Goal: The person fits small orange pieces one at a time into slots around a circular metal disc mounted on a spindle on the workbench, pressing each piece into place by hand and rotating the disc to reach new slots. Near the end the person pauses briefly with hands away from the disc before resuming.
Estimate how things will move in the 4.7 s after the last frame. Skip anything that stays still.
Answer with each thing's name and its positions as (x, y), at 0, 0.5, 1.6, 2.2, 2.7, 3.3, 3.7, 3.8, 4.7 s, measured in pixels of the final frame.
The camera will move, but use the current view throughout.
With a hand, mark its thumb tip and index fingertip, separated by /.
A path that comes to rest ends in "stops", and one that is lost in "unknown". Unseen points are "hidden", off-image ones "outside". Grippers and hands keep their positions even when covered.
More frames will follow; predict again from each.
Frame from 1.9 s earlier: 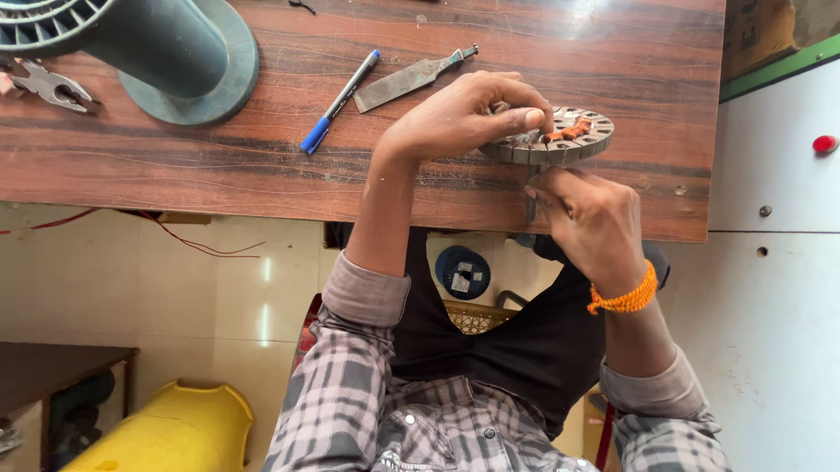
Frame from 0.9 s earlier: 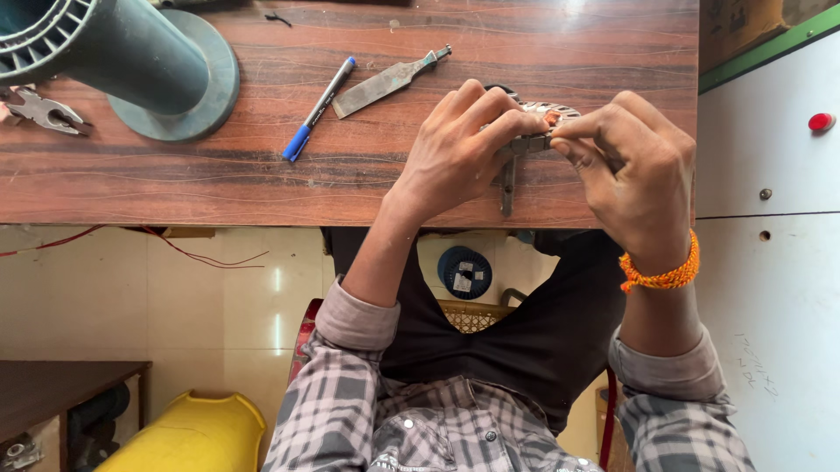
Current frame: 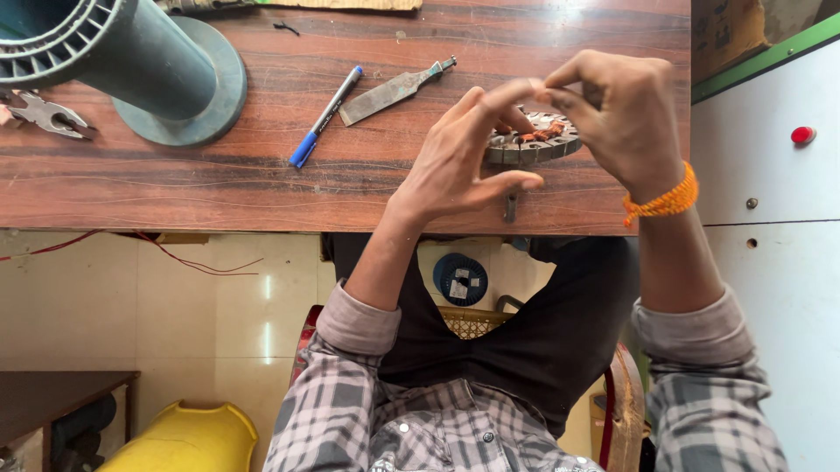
left hand: (541, 187)/(527, 93) (535, 113)/(542, 110) (544, 150)/(559, 117) (511, 154)/(530, 126) (515, 160)/(538, 125) (517, 159)/(533, 131) (530, 164)/(518, 96) (521, 117)/(496, 37) (529, 135)/(535, 119)
right hand: (536, 83)/(547, 83) (530, 88)/(550, 79) (539, 200)/(535, 196) (564, 169)/(573, 160) (551, 144)/(561, 138) (558, 97)/(563, 100) (531, 84)/(542, 79) (526, 81)/(538, 75) (530, 184)/(528, 174)

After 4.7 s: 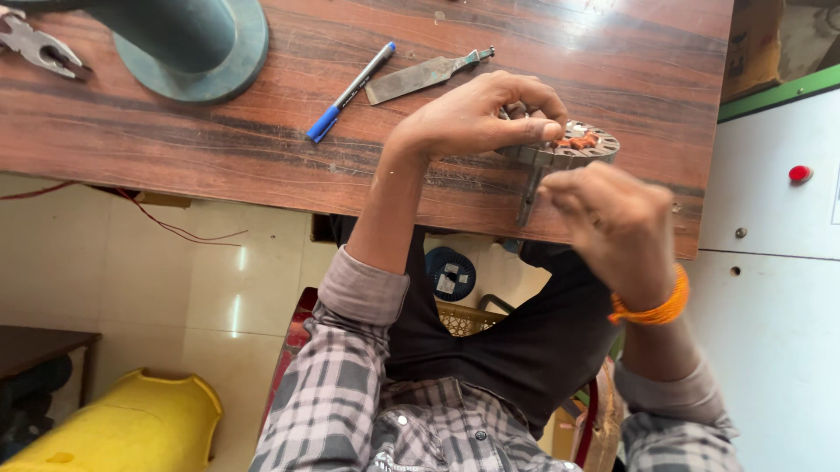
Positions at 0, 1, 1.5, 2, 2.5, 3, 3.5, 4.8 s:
left hand: (555, 140)/(560, 124) (540, 173)/(565, 138) (564, 200)/(564, 134) (562, 134)/(574, 124) (545, 140)/(562, 140) (567, 187)/(569, 147) (543, 175)/(563, 139) (551, 129)/(555, 125)
right hand: (549, 190)/(549, 179) (580, 187)/(595, 188) (588, 111)/(596, 114) (566, 105)/(594, 102) (535, 207)/(547, 204) (569, 206)/(570, 212) (603, 197)/(612, 193) (556, 98)/(570, 91)

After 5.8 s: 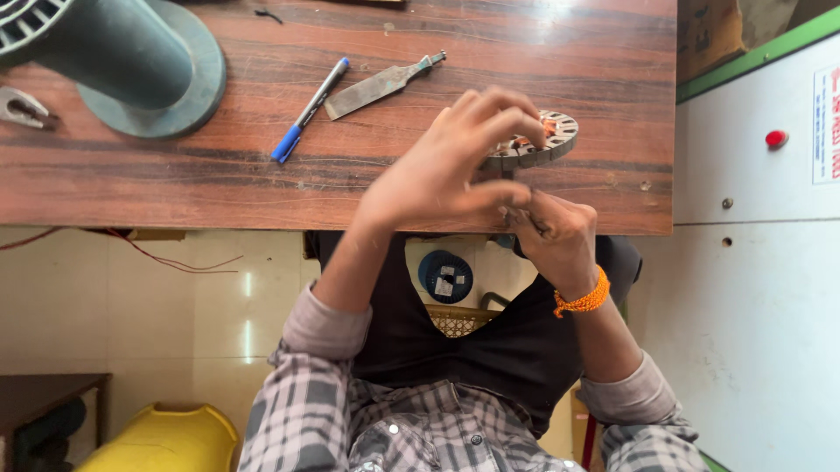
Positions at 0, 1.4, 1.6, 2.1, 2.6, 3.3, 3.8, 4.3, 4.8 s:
slotted metal stator disc with shaft and copper coils: (517, 139) (511, 137) (509, 138) (510, 137) (500, 138) (507, 138) stops
left hand: (521, 199)/(532, 142) (493, 159)/(516, 131) (500, 156)/(518, 131) (497, 110)/(484, 61) (500, 124)/(504, 121) (514, 123)/(502, 130) (501, 161)/(522, 130) (491, 155)/(524, 130) (498, 159)/(526, 132)
right hand: (510, 206)/(507, 192) (548, 133)/(562, 133) (554, 118)/(565, 124) (508, 83)/(524, 77) (509, 121)/(525, 110) (497, 204)/(499, 198) (557, 185)/(564, 172) (537, 119)/(543, 120) (544, 120)/(551, 114)

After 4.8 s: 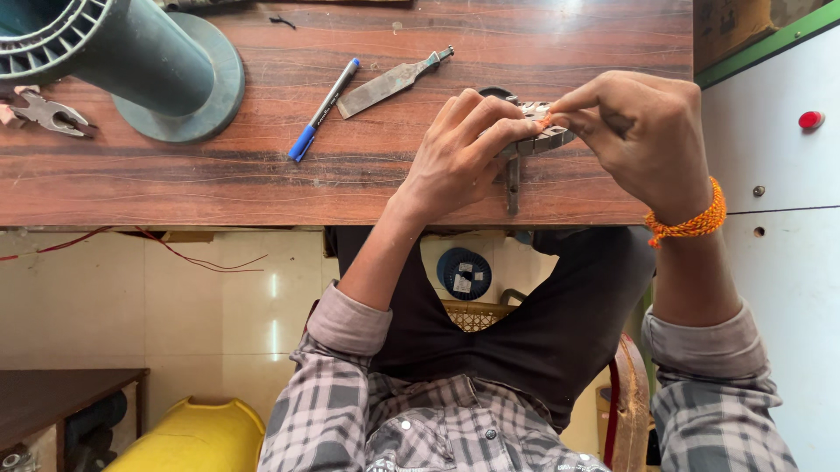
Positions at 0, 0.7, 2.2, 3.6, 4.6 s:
left hand: (511, 152)/(537, 123) (531, 168)/(532, 123) (527, 156)/(530, 109) (519, 160)/(534, 129) (526, 114)/(529, 109)
right hand: (555, 110)/(562, 104) (514, 73)/(530, 64) (531, 189)/(527, 185) (557, 111)/(570, 118) (534, 100)/(559, 91)

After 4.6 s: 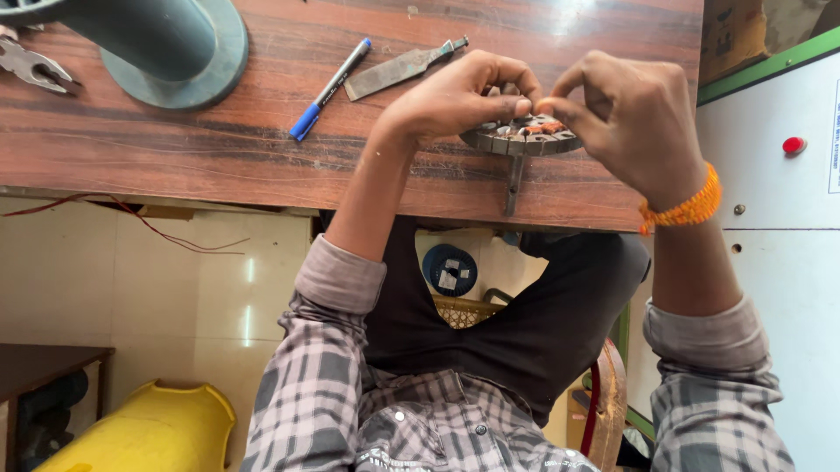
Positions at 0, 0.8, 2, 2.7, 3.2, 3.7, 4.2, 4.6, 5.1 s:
left hand: (532, 114)/(535, 110) (530, 155)/(538, 123) (529, 167)/(524, 120) (522, 126)/(528, 124) (534, 121)/(527, 123) (522, 156)/(549, 124) (506, 156)/(539, 127) (529, 177)/(516, 61) (529, 119)/(535, 112)
right hand: (543, 100)/(567, 93) (518, 193)/(522, 192) (546, 78)/(550, 74) (534, 142)/(548, 121) (517, 203)/(515, 199) (578, 185)/(575, 174) (575, 118)/(576, 111) (537, 70)/(543, 65) (531, 99)/(543, 88)

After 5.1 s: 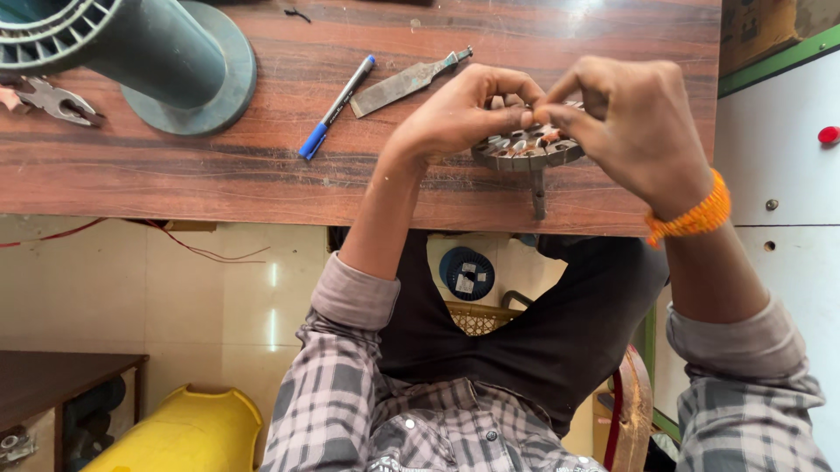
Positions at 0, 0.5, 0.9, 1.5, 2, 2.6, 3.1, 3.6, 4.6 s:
left hand: (539, 124)/(545, 117) (543, 125)/(548, 125) (542, 171)/(561, 126) (516, 152)/(537, 122) (526, 158)/(541, 126) (529, 156)/(541, 128) (535, 102)/(513, 59) (526, 124)/(532, 120) (529, 156)/(549, 125)
right hand: (539, 105)/(552, 94) (545, 181)/(554, 174) (551, 192)/(553, 192) (596, 156)/(610, 157) (573, 130)/(585, 131) (600, 131)/(614, 135) (534, 77)/(542, 69) (538, 134)/(550, 119) (594, 180)/(595, 176)

